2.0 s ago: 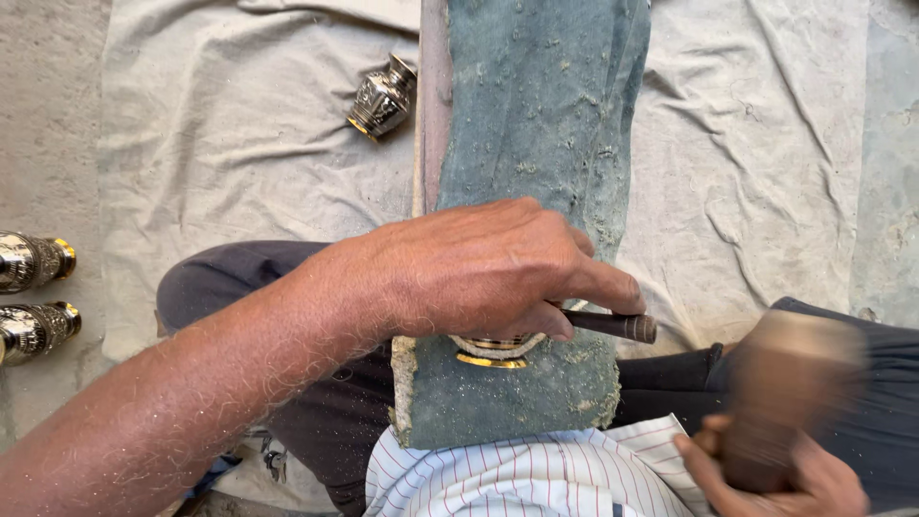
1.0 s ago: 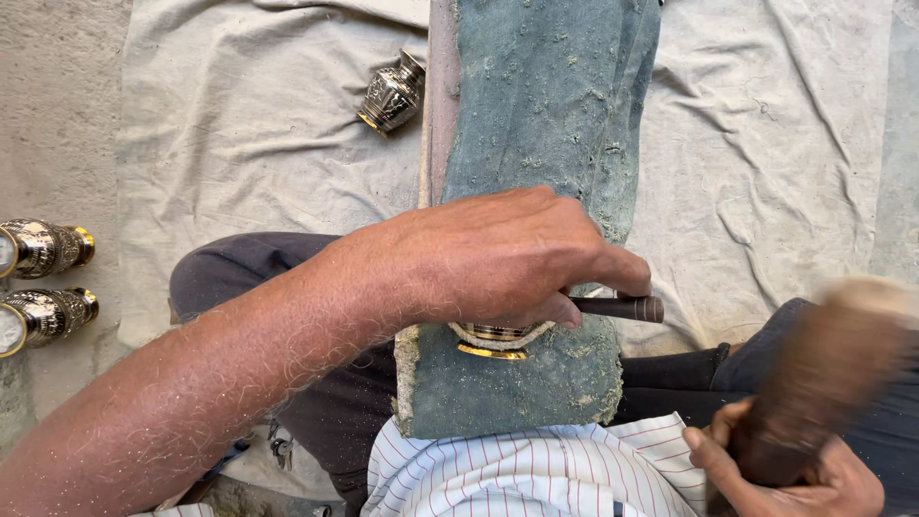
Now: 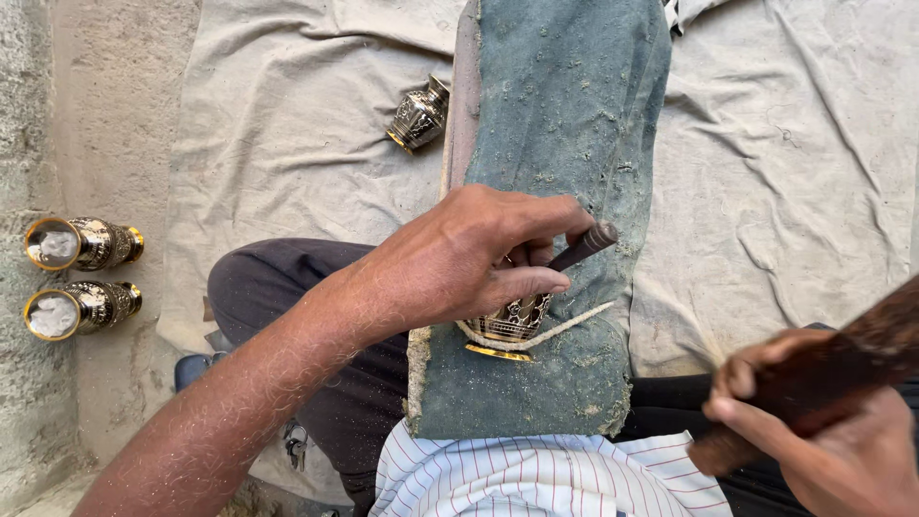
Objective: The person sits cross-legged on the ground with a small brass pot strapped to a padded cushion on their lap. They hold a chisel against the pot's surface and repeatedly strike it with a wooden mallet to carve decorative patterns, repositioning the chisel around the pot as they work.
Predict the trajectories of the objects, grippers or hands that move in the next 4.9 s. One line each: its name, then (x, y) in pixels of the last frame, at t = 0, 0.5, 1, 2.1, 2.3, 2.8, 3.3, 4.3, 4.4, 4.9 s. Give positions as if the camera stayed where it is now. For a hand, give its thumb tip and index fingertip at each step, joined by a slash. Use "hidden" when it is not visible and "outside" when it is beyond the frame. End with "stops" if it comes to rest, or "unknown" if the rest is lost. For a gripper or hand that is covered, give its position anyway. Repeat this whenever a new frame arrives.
dark metal chisel: (580, 250) (615, 294) (630, 298) (630, 315) (630, 320) (623, 326) (625, 331) (623, 325) (622, 336) (619, 329)
wooden mallet: (821, 376) (851, 362) (881, 354) (896, 416) (879, 400) (760, 372) (816, 398) (821, 414) (820, 413) (735, 371)
left hand: (562, 294)/(590, 229) (576, 323)/(635, 268) (588, 330)/(655, 280) (580, 341)/(653, 300) (574, 342)/(647, 303) (573, 346)/(645, 311) (578, 351)/(661, 318) (576, 341)/(644, 313) (578, 348)/(648, 327) (573, 334)/(634, 320)
right hand: (730, 408)/(759, 370) (749, 348)/(785, 338) (758, 371)/(781, 356) (771, 374)/(802, 372) (768, 382)/(800, 368) (743, 376)/(778, 365) (741, 380)/(781, 367) (700, 365)/(740, 358) (682, 365)/(712, 348) (707, 366)/(728, 359)

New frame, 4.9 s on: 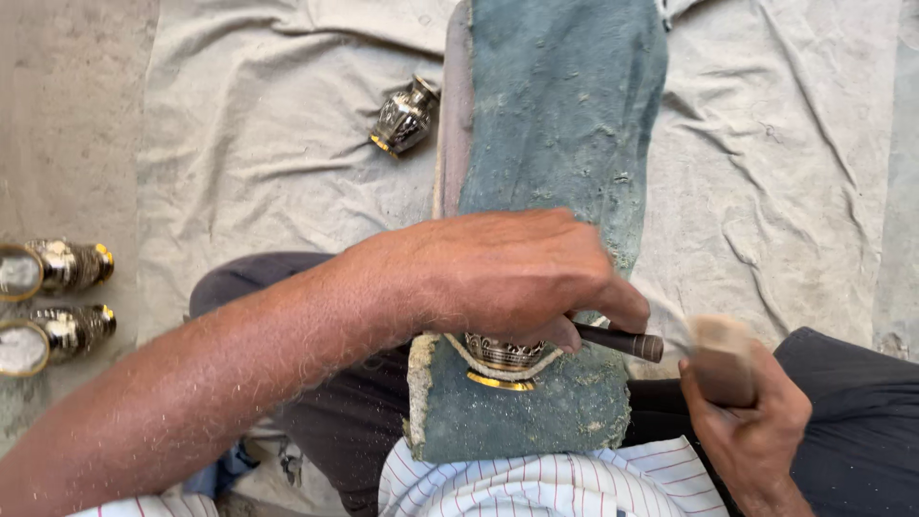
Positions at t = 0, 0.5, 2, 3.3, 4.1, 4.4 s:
dark metal chisel: (617, 340) (617, 344) (505, 230) (512, 224) (515, 225) (505, 224)
wooden mallet: (724, 366) (716, 372) (702, 100) (684, 178) (714, 108) (855, 90)
left hand: (572, 347)/(632, 330) (567, 358)/(632, 335) (534, 263)/(499, 226) (528, 258)/(512, 212) (529, 263)/(515, 205) (523, 264)/(505, 220)
right hand: (697, 362)/(717, 356) (698, 363)/(725, 361) (822, 171)/(795, 84) (752, 219)/(716, 136) (749, 207)/(731, 151) (748, 198)/(770, 200)

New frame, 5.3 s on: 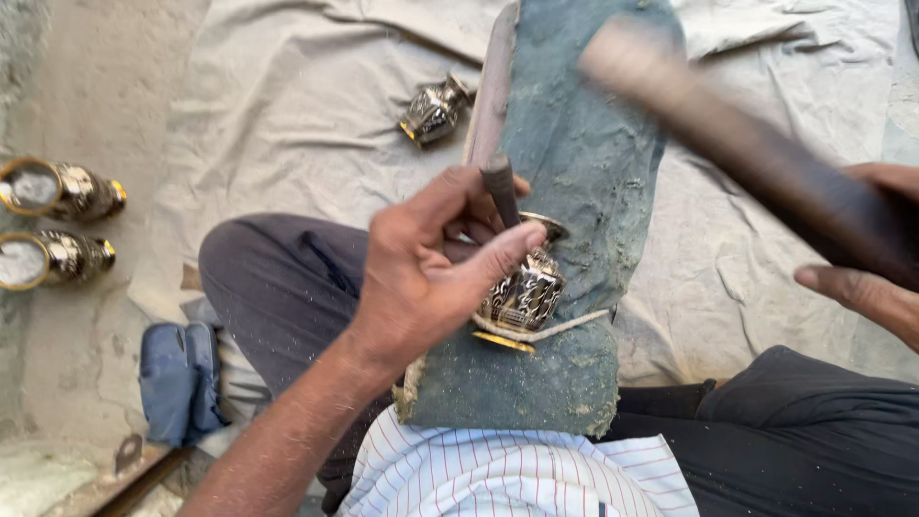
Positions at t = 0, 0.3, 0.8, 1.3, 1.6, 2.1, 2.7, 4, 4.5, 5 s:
dark metal chisel: (504, 194) (578, 259) (622, 299) (628, 317) (627, 312) (625, 302) (624, 291) (620, 284) (618, 260) (628, 268)
wooden mallet: (761, 155) (836, 317) (888, 419) outside (906, 432) (815, 395) outside (874, 346) outside (882, 296)
left hand: (533, 235)/(523, 193) (566, 300)/(589, 244) (590, 334)/(648, 284) (581, 348)/(644, 304) (587, 343)/(655, 296) (583, 335)/(642, 285) (590, 331)/(649, 269) (585, 317)/(638, 257) (597, 301)/(631, 233) (596, 307)/(650, 244)
right hand: (802, 271)/(821, 203) (736, 387)/(766, 332) (748, 477)/(795, 432) (785, 470)/(825, 453) (794, 489)/(803, 439) (831, 460)/(853, 440) (827, 432)/(862, 424) (862, 416)/(907, 416) (853, 387)/(895, 344) (884, 389)/(904, 344)

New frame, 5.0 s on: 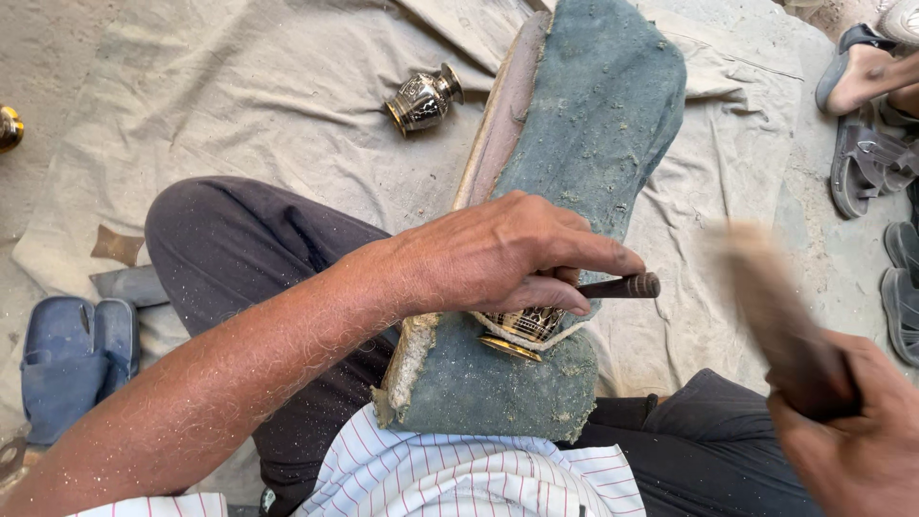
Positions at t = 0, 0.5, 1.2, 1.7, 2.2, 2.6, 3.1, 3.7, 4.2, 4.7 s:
dark metal chisel: (617, 287) (613, 290) (615, 276) (616, 271) (612, 269) (609, 270) (610, 269) (604, 238) (608, 255) (604, 252)
wooden mallet: (783, 327) (771, 334) (867, 360) (851, 366) (883, 317) (794, 320) (891, 322) (871, 379) (889, 284) (891, 332)
left hand: (583, 321)/(640, 268) (580, 322)/(636, 272) (582, 309)/(631, 254) (584, 306)/(633, 249) (582, 304)/(629, 243) (583, 303)/(630, 241) (581, 303)/(627, 237) (577, 283)/(604, 223) (576, 294)/(623, 238) (581, 291)/(624, 232)
right hand: (777, 403)/(795, 367) (777, 390)/(790, 352) (764, 388)/(765, 348) (779, 351)/(787, 321) (807, 357)/(804, 353) (806, 365)/(822, 330) (833, 360)/(837, 329) (822, 352)/(859, 328) (840, 350)/(835, 309) (809, 353)/(819, 327)

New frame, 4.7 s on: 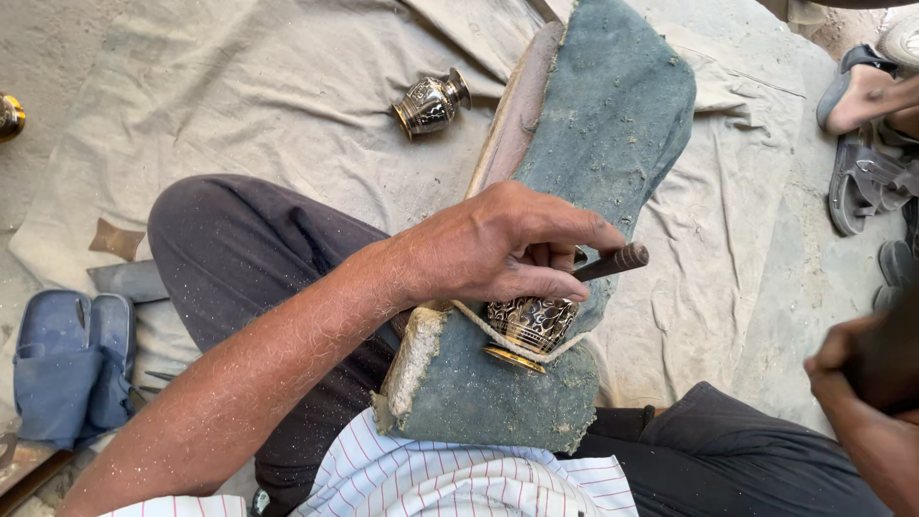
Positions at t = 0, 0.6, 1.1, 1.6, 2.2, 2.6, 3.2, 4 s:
dark metal chisel: (609, 264) (603, 256) (604, 253) (598, 249) (598, 248) (594, 249) (584, 223) (589, 235)
wooden mallet: (887, 352) (874, 298) (895, 340) (893, 320) (865, 376) (780, 291) (873, 231) (910, 302)
left hand: (584, 302)/(629, 245) (582, 297)/(618, 241) (578, 292)/(615, 235) (576, 288)/(610, 228) (574, 289)/(609, 223) (574, 290)/(605, 224) (569, 270)/(587, 205) (577, 282)/(602, 219)
right hand: (806, 370)/(816, 344) (809, 352)/(834, 320) (849, 324)/(858, 315) (818, 356)/(844, 309) (816, 328)/(828, 328) (830, 337)/(845, 324) (795, 338)/(814, 317) (835, 321)/(853, 313)

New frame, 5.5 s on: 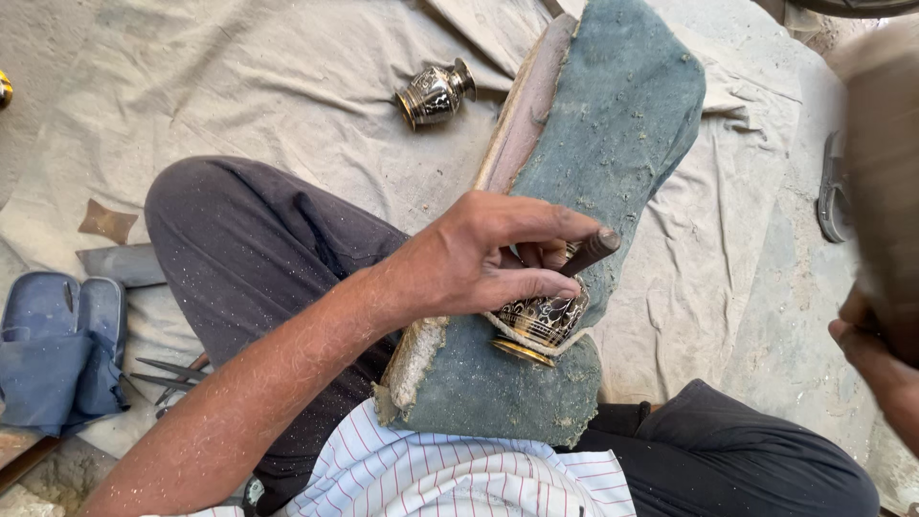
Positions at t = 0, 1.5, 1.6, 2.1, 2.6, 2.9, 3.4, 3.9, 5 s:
dark metal chisel: (587, 254) (577, 258) (576, 259) (581, 277) (568, 261) (554, 257) (565, 279) (561, 289) (560, 304)
wooden mallet: (883, 201) (793, 269) (913, 311) (881, 382) (808, 338) (749, 380) (707, 262) (629, 326) (641, 330)
left hand: (577, 297)/(605, 234) (564, 305)/(593, 244) (560, 305)/(591, 243) (556, 310)/(587, 265) (567, 304)/(583, 245) (553, 301)/(557, 250) (551, 311)/(574, 255) (543, 319)/(571, 267) (533, 331)/(573, 283)
right hand: (833, 329)/(856, 333) (838, 338)/(854, 306) (843, 345)/(860, 322) (833, 358)/(851, 349) (745, 375)/(782, 320) (729, 388)/(731, 357) (689, 364)/(689, 348) (670, 375)/(664, 363) (664, 374)/(663, 356)

